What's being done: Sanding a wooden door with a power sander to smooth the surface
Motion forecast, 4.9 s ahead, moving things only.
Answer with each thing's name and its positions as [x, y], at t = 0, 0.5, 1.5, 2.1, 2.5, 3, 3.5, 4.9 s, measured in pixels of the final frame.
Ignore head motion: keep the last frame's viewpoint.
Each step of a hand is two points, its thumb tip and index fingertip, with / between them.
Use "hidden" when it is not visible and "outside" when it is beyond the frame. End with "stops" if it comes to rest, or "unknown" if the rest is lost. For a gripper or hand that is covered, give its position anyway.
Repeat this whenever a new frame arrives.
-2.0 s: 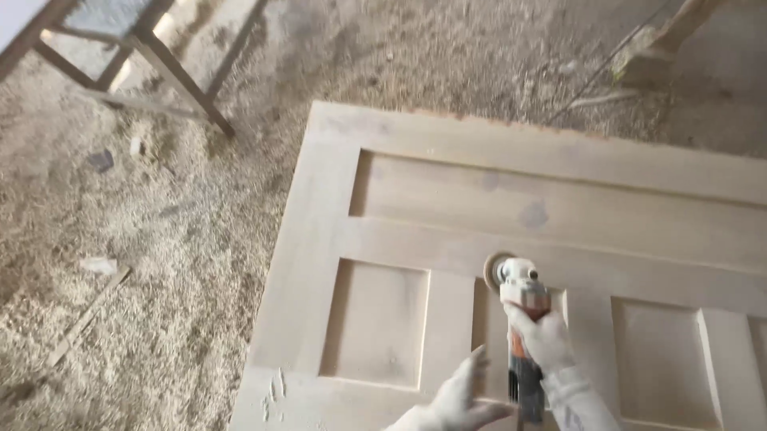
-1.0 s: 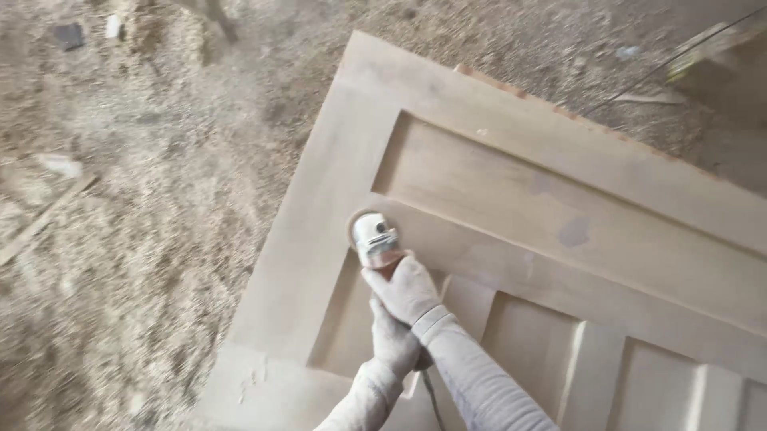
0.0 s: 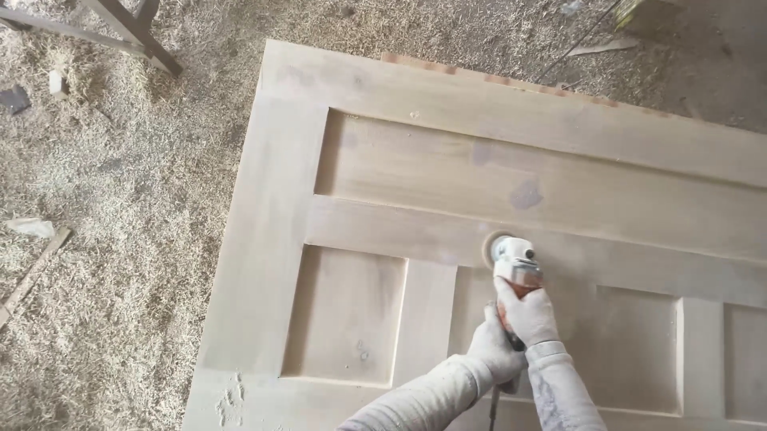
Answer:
orange and silver corded disc sander: [518, 291] [392, 256] [517, 270] [387, 214] [304, 208] [431, 243] [538, 263] [595, 242]
left hand: [533, 346]/[500, 313] [429, 304]/[397, 289] [537, 322]/[502, 287] [411, 269]/[382, 245] [368, 260]/[334, 247] [470, 301]/[429, 277] [548, 319]/[518, 279] [336, 148]/[301, 125]
right hand: [495, 281]/[499, 288] [370, 256]/[391, 252] [495, 261]/[507, 275] [366, 209]/[401, 214] [277, 204]/[318, 205] [408, 237]/[442, 243] [514, 244]/[527, 265] [575, 234]/[584, 240]

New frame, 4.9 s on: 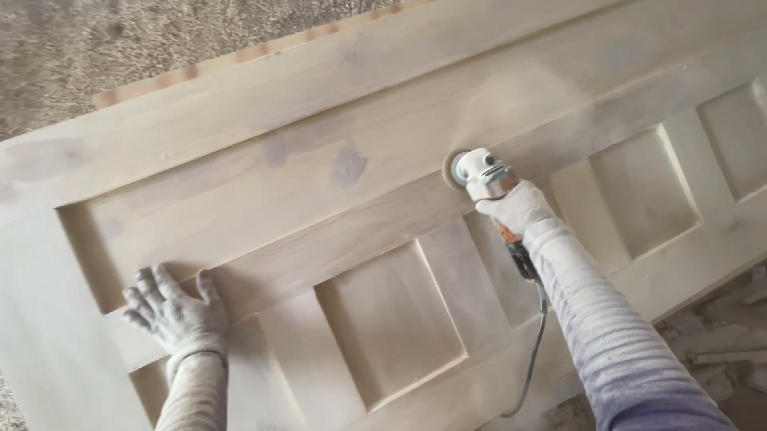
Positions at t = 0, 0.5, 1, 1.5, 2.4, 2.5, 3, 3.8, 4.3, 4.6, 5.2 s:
orange and silver corded disc sander: [500, 201] [524, 181] [373, 237] [400, 264] [562, 190] [550, 189] [395, 242] [469, 213] [581, 175] [636, 155] [555, 187]
left hand: [204, 271]/[154, 268] [205, 264]/[160, 261] [189, 271]/[162, 260] [196, 270]/[169, 258] [182, 273]/[151, 260] [182, 273]/[152, 259] [176, 275]/[144, 263] [272, 239]/[230, 230] [337, 199]/[295, 196] [340, 199]/[297, 200] [332, 206]/[291, 202]
right hand: [478, 206]/[491, 200] [502, 177]/[512, 178] [352, 248]/[372, 236] [385, 275]/[400, 262] [541, 183]/[550, 185] [527, 183]/[537, 184] [378, 257]/[390, 242] [455, 223]/[470, 213] [559, 180]/[568, 175] [616, 153]/[625, 161] [540, 189]/[544, 189]

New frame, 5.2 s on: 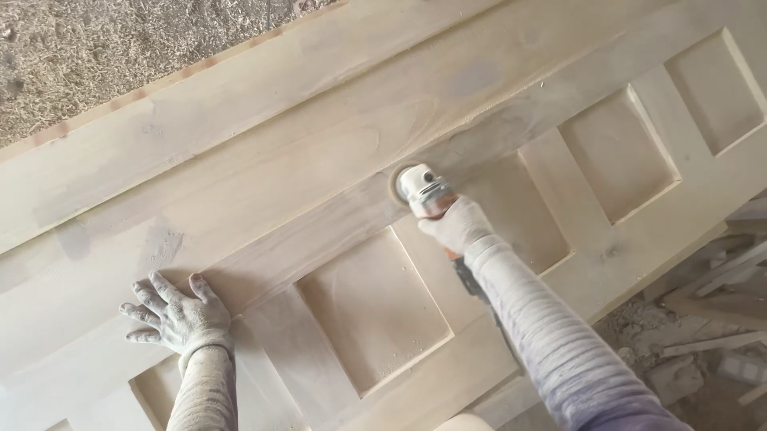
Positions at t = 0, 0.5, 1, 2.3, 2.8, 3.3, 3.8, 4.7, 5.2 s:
orange and silver corded disc sander: [440, 219] [350, 266] [525, 208] [412, 210] [399, 228] [536, 160] [519, 152] [400, 231] [528, 175]
left hand: [190, 276]/[149, 276] [192, 274]/[153, 272] [234, 268]/[197, 273] [241, 259]/[209, 267] [238, 264]/[206, 268] [229, 268]/[195, 274] [230, 266]/[196, 273] [230, 263]/[199, 267] [228, 266]/[195, 271]
right hand: [421, 224]/[431, 221] [345, 287]/[364, 261] [508, 222]/[516, 212] [388, 222]/[406, 207] [387, 245]/[403, 226] [516, 168]/[528, 160] [497, 152]/[510, 151] [393, 241]/[405, 235] [512, 184]/[525, 179]

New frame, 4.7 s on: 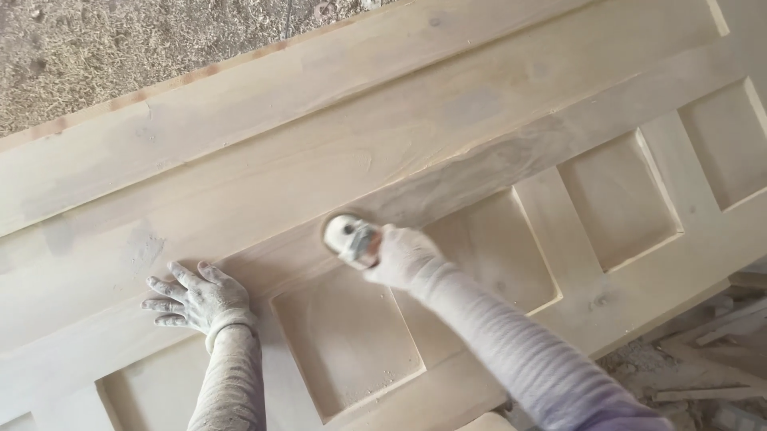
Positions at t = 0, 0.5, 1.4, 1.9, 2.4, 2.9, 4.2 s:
orange and silver corded disc sander: [375, 251] [518, 204] [412, 248] [483, 227] [438, 245] [340, 282] [696, 143]
left hand: [202, 266]/[173, 266] [198, 270]/[167, 271] [203, 268]/[171, 274] [200, 266]/[168, 270] [205, 263]/[173, 266] [202, 268]/[176, 261] [393, 217]/[348, 219]
right hand: [365, 262]/[381, 255] [500, 212]/[515, 207] [399, 268]/[410, 253] [465, 243]/[469, 232] [413, 255]/[432, 239] [333, 303]/[353, 274] [664, 141]/[680, 142]

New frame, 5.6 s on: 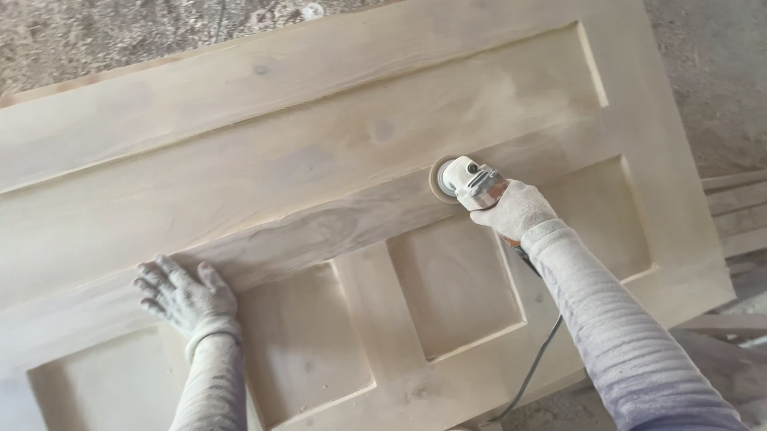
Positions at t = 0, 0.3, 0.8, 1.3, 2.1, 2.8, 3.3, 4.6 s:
orange and silver corded disc sander: [491, 202] [515, 200] [589, 162] [568, 166] [533, 186] [610, 203] [540, 211] [586, 170]
left hand: [205, 267]/[158, 259] [201, 268]/[153, 262] [200, 266]/[148, 265] [195, 261]/[149, 262] [184, 266]/[136, 263] [189, 262]/[144, 263] [197, 264]/[146, 262] [201, 264]/[146, 261]
right hand: [465, 216]/[485, 204] [497, 210]/[510, 206] [567, 159]/[582, 163] [549, 164]/[567, 161] [516, 190]/[525, 187] [583, 194]/[603, 198] [520, 213]/[528, 213] [565, 169]/[578, 172]

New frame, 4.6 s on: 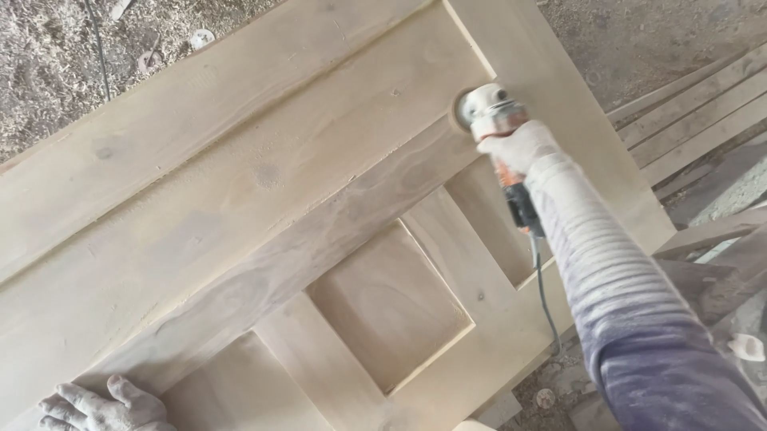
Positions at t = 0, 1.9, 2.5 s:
orange and silver corded disc sander: [502, 144] [370, 216] [240, 313]
left hand: [113, 378]/[58, 389] [169, 358]/[135, 351] [132, 370]/[86, 376]
right hand: [480, 149]/[497, 145] [351, 222]/[370, 216] [221, 339]/[254, 312]

